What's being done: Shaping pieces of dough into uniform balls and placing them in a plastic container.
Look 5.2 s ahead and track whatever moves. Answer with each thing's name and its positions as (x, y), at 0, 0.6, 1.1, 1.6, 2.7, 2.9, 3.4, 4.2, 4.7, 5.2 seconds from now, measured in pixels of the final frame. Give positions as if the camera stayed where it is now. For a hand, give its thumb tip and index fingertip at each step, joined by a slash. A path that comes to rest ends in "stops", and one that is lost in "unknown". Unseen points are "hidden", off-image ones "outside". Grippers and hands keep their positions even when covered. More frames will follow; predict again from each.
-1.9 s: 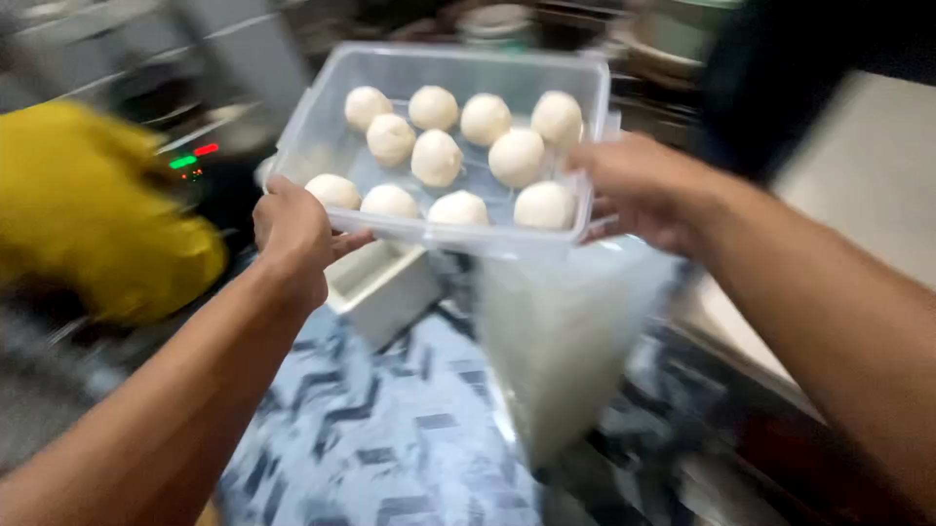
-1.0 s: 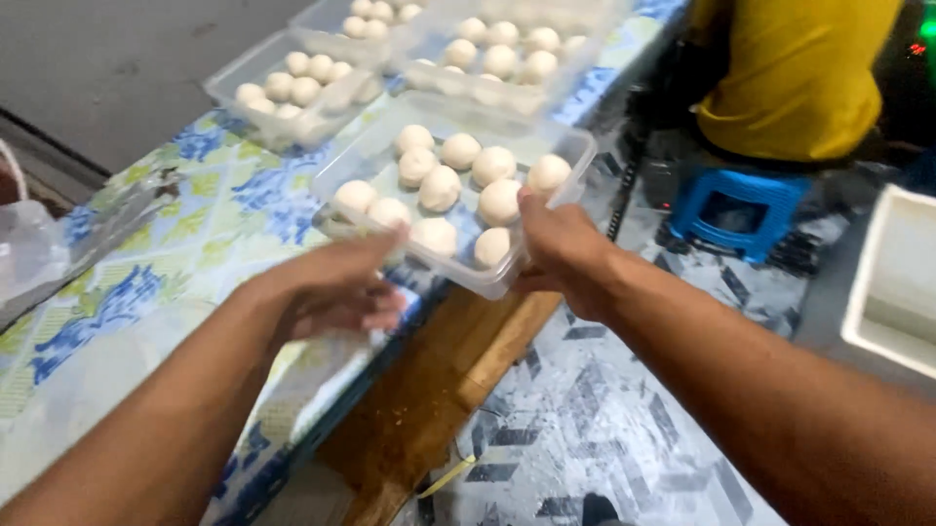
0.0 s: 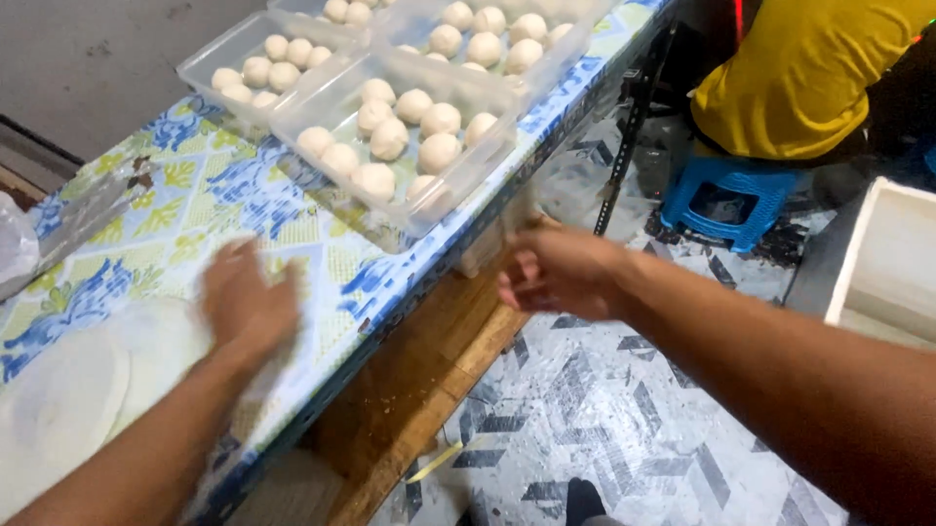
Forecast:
left hand: (292, 265)/(250, 240) outside outside (247, 336)/(233, 303) unknown
right hand: (509, 231)/(521, 271) (200, 316)/(224, 315) (135, 388)/(162, 359) (263, 343)/(237, 311) outside outside outside outside outside outside

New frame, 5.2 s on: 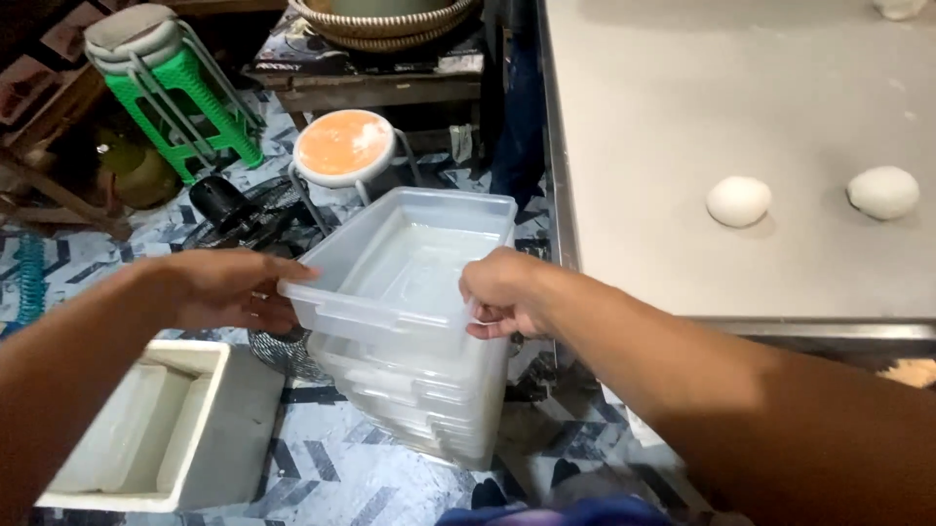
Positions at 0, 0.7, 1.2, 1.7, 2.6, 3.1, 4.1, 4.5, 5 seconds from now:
clear plastic container: (407, 266) (474, 125) (691, 142) (720, 140) stops
white dough ball: (739, 202) (739, 202) (739, 202) (643, 293) (519, 161) (637, 197) stops
white dough ball: (883, 193) (883, 193) (883, 193) (883, 193) (769, 149) (865, 195) stops
white dough ball: hidden outside outside outside hidden hidden (818, 283) (673, 344) (797, 323)
left hand: (311, 279)/(316, 293) (415, 171)/(417, 199) (674, 199)/(642, 229) (716, 352)/(727, 288) (543, 174)/(520, 167) (737, 140)/(748, 125) (777, 257)/(747, 250) (617, 318)/(613, 311) (760, 307)/(752, 293)
right hand: (463, 301)/(464, 298) (614, 109)/(652, 146) (832, 172)/(840, 191) (900, 229)/(887, 262) (742, 177)/(739, 172) outside outside/(784, 260) (867, 237)/(870, 258) (837, 246)/(861, 264)

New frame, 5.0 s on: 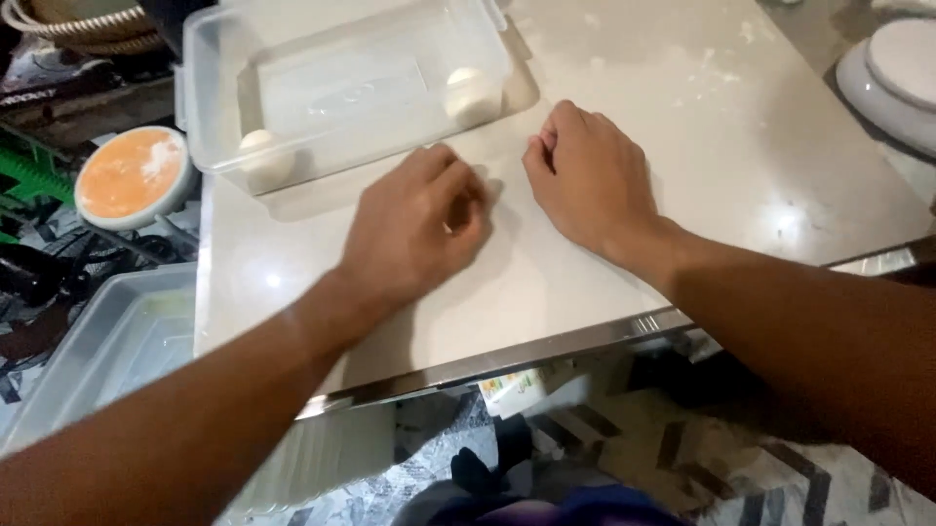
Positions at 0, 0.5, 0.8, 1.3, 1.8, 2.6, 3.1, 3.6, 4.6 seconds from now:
white dough ball: (456, 216) (374, 309) (487, 238) (342, 234) (492, 207) (488, 217) (373, 229) (389, 252) (260, 69)
left hand: (479, 214)/(475, 204) (406, 313)/(400, 284) (508, 231)/(502, 230) (372, 242)/(359, 227) (517, 209)/(503, 205) (508, 218)/(507, 207) (408, 226)/(399, 223) (410, 266)/(402, 233) (400, 50)/(408, 24)
right hand: (536, 140)/(559, 149) (543, 141)/(565, 150) (544, 149)/(566, 153) (549, 147)/(570, 153) (542, 148)/(566, 151) (530, 151)/(554, 156) (534, 158)/(559, 162) (530, 154)/(554, 158) (616, 32)/(635, 23)

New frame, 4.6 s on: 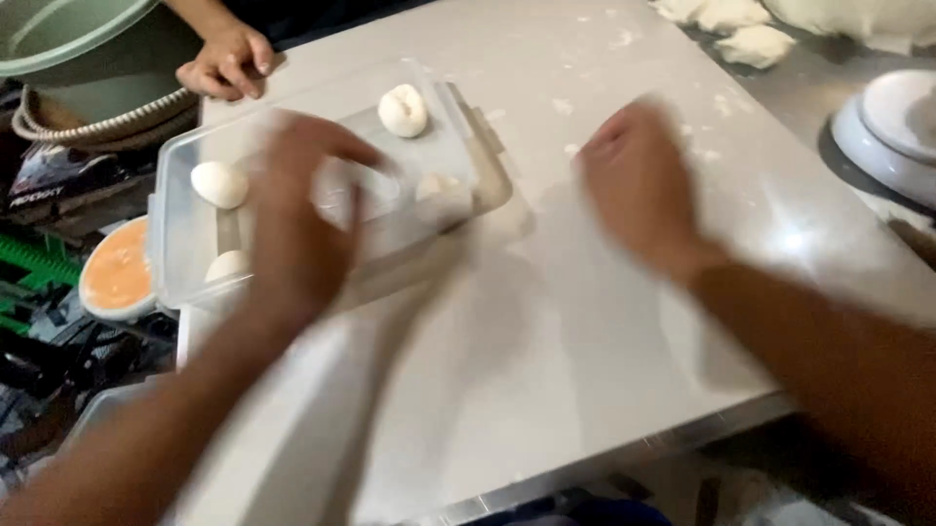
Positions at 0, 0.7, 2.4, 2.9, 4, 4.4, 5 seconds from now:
white dough ball: hidden hidden (309, 456) (286, 402) (303, 384) (262, 468) (300, 358)
white dough ball: hidden hidden hidden (631, 288) (539, 279) (592, 342) (541, 270)
left hand: (365, 188)/(372, 169) (530, 267)/(536, 272) (319, 376)/(326, 358) (294, 403)/(326, 384) (365, 378)/(346, 314) (293, 479)/(285, 444) (335, 350)/(316, 340)
right hand: (593, 150)/(612, 142) (702, 67)/(718, 62) (745, 63)/(710, 106) (593, 225)/(599, 239) (502, 290)/(539, 226) (572, 373)/(586, 297) (517, 293)/(535, 220)

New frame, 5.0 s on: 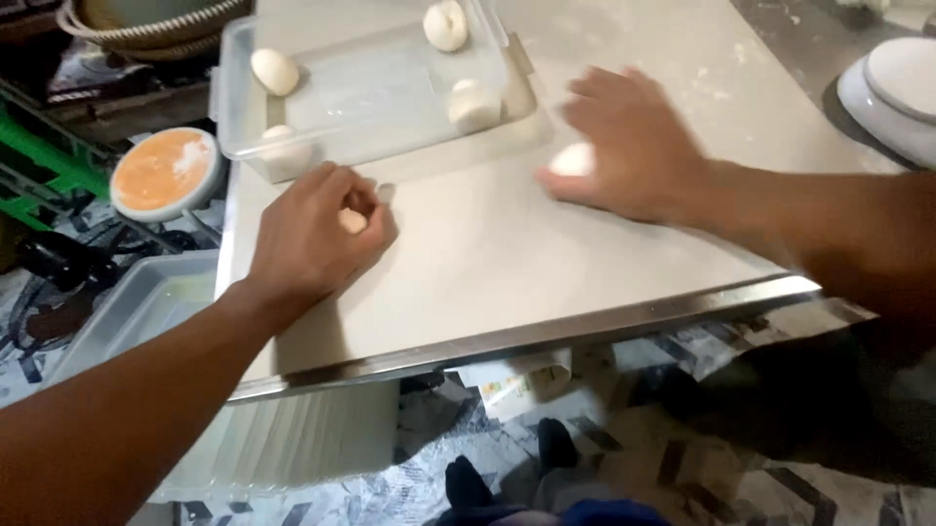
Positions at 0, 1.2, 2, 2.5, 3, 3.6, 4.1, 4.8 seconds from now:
white dough ball: (351, 221) (325, 283) (306, 245) (406, 203) (452, 277) (366, 352) stops
white dough ball: (573, 161) (657, 214) (661, 203) (547, 184) hidden hidden (598, 300) hidden
left hand: (380, 218)/(363, 210) (358, 297)/(351, 271) (338, 256)/(328, 242) (440, 196)/(429, 191) (478, 271)/(481, 263) outside/(138, 55) outside/(143, 86) outside/(327, 147)
right hand: (549, 181)/(572, 111) (635, 251)/(661, 185) (632, 226)/(653, 171) (518, 179)/(529, 133) (541, 282)/(528, 240) (472, 248)/(490, 214) (380, 152)/(420, 188) (187, 121)/(247, 202)

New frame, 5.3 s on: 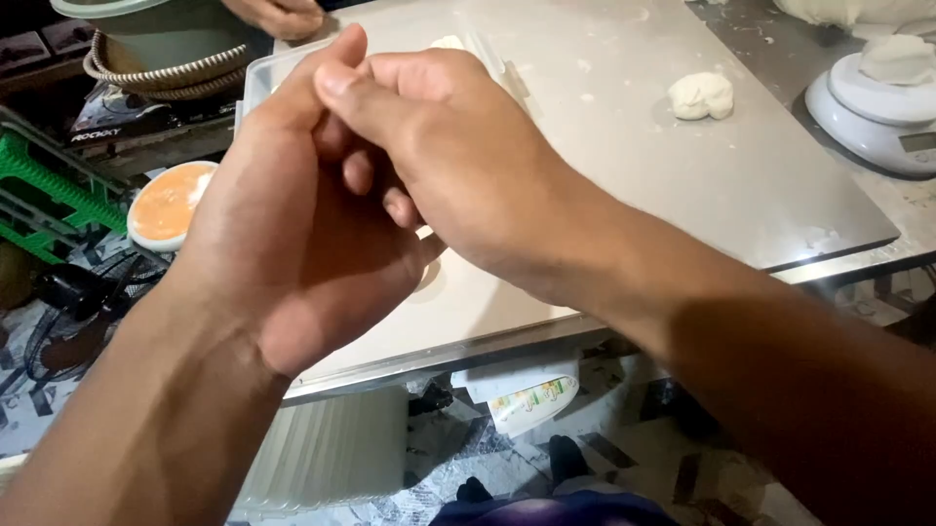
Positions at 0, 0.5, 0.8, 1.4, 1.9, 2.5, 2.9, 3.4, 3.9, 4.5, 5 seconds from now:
white dough ball: (427, 270) (427, 270) (396, 236) (346, 114) (360, 120) (341, 120) stops
white dough ball: hidden hidden (563, 200) (420, 91) (415, 103) (398, 104) stops
white dough ball: (701, 96) (701, 96) (701, 96) (701, 96) (701, 96) (645, 87) (485, 151) (350, 238) (482, 198) (372, 202) (511, 200)
left hand: (338, 36)/(335, 161) (423, 169)/(403, 175) (419, 263)/(407, 230) (377, 111)/(350, 123) (370, 118)/(370, 115) (461, 192)/(456, 208) (475, 125)/(477, 157) (366, 239)/(370, 258) (502, 193)/(499, 185) (393, 237)/(382, 203) (529, 208)/(518, 201)
right hand: (309, 56)/(339, 157) (506, 183)/(533, 180) (550, 227)/(585, 184) (401, 99)/(443, 88) (398, 107)/(417, 105) (639, 102)/(647, 80) (533, 66)/(514, 131) (562, 139)/(581, 157) (548, 149)/(571, 160) (575, 151)/(594, 165) (555, 156)/(578, 166)

